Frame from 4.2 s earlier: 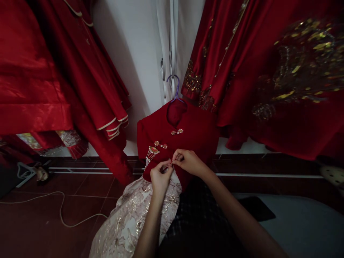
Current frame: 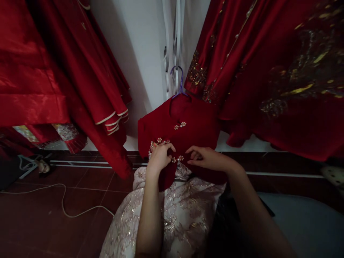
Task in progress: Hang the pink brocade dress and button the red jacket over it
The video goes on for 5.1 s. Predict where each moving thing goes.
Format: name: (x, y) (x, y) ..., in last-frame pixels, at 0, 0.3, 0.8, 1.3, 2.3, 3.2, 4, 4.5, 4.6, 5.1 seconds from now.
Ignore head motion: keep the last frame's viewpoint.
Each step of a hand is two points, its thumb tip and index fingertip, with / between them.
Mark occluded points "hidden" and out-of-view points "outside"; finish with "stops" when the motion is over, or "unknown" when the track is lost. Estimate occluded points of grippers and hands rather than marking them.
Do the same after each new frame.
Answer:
left hand: (170, 157)/(175, 151) (179, 160)/(176, 156) (179, 158)/(179, 156) (176, 151)/(177, 152) (164, 141)/(166, 140) (163, 142)/(165, 139) (171, 134)/(170, 132) (185, 127)/(182, 124) (185, 127)/(182, 125) (185, 126)/(186, 124)
right hand: (190, 164)/(187, 155) (188, 163)/(185, 158) (182, 159)/(180, 155) (181, 154)/(181, 151) (186, 163)/(184, 158) (186, 161)/(185, 157) (193, 168)/(188, 163) (199, 166)/(189, 160) stops

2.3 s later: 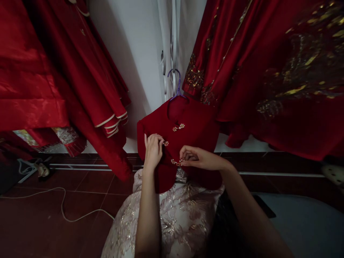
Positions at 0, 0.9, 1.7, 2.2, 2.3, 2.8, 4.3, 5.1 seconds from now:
red jacket with flower clasps: (178, 141) (178, 141) (180, 141) (180, 141) (180, 141) (181, 141) (166, 151) (155, 149)
left hand: (163, 143)/(164, 142) (162, 144)/(164, 141) (169, 136)/(169, 134) (183, 128)/(180, 126) (183, 129)/(181, 127) (184, 128)/(185, 126) (154, 132)/(146, 120) (143, 119)/(144, 121)
right hand: (184, 165)/(182, 160) (184, 163)/(183, 159) (192, 170)/(187, 165) (197, 168)/(188, 162) (198, 167)/(188, 162) (199, 166)/(189, 161) (192, 122)/(204, 109) (207, 104)/(213, 111)

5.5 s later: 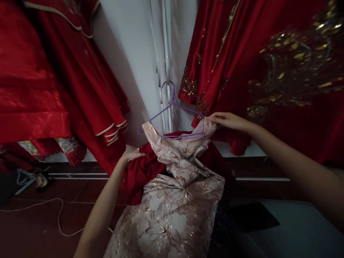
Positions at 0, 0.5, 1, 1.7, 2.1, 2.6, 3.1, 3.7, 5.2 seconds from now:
red jacket with flower clasps: (148, 166) (147, 159) (147, 159) (147, 159) (147, 159) (147, 159) (147, 159) (147, 159) (144, 166)
left hand: (149, 155)/(149, 154) (150, 124)/(151, 125) (142, 134)/(141, 140) (184, 147)/(183, 147) (182, 148)/(181, 149) (184, 147)/(184, 148) (149, 135)/(149, 136) (141, 138)/(142, 137) (141, 156)/(140, 156)
right hand: (209, 120)/(207, 121) (206, 118)/(204, 118) (223, 118)/(222, 119) (228, 123)/(227, 123) (235, 124)/(234, 123) (219, 117)/(218, 116) (206, 115)/(205, 115) (205, 111)/(206, 114) (205, 112)/(206, 115)

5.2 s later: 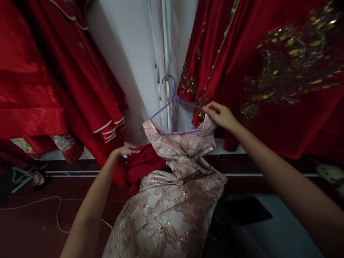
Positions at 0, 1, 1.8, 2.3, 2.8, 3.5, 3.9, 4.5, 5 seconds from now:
red jacket with flower clasps: (142, 163) (138, 148) (148, 144) (154, 142) (159, 140) (167, 140) (173, 140) stops
pink brocade dress: (173, 195) (173, 196) (166, 216) stops
purple hanger: (175, 108) (175, 108) (172, 100) stops
left hand: (139, 154)/(138, 154) (142, 120)/(140, 118) unknown
right hand: (204, 109)/(205, 112) (205, 109)/(207, 112) (180, 115)/(184, 124) (177, 124)/(179, 123) (218, 104)/(217, 102) (180, 135)/(180, 131) (178, 141)/(177, 135) stops

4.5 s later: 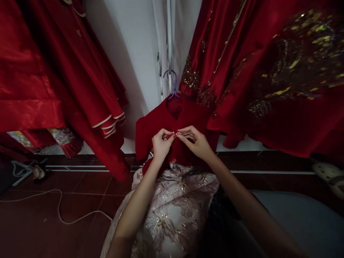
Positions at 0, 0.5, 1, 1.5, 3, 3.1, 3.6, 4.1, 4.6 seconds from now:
left hand: (176, 136)/(173, 136) (174, 137)/(173, 135) (175, 139)/(177, 136) (178, 138)/(178, 137) (157, 147)/(160, 142) (153, 149)/(156, 143) (160, 149)/(162, 143) (161, 147)/(162, 142) (160, 145)/(161, 142)
right hand: (180, 137)/(180, 132) (180, 135)/(180, 131) (181, 134)/(179, 130) (181, 136)/(179, 127) (192, 150)/(187, 142) (189, 148)/(185, 138) (167, 148)/(163, 140) (165, 144)/(160, 139) (164, 143)/(160, 139)

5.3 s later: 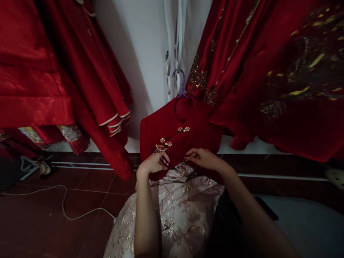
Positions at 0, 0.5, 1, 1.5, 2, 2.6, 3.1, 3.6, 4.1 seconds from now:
left hand: (168, 170)/(171, 163) (171, 169)/(178, 164) (177, 163)/(177, 163) (170, 161)/(175, 162) (171, 164)/(173, 161) (177, 164)/(176, 161) (180, 161)/(176, 160) (166, 139)/(171, 143) (166, 139)/(170, 139)
right hand: (188, 158)/(187, 156) (185, 162)/(188, 158) (180, 160)/(183, 158) (180, 163)/(182, 160) (189, 152)/(188, 147) (182, 161)/(182, 159) (182, 160)/(181, 158) (188, 158)/(184, 157) (187, 162)/(183, 161)

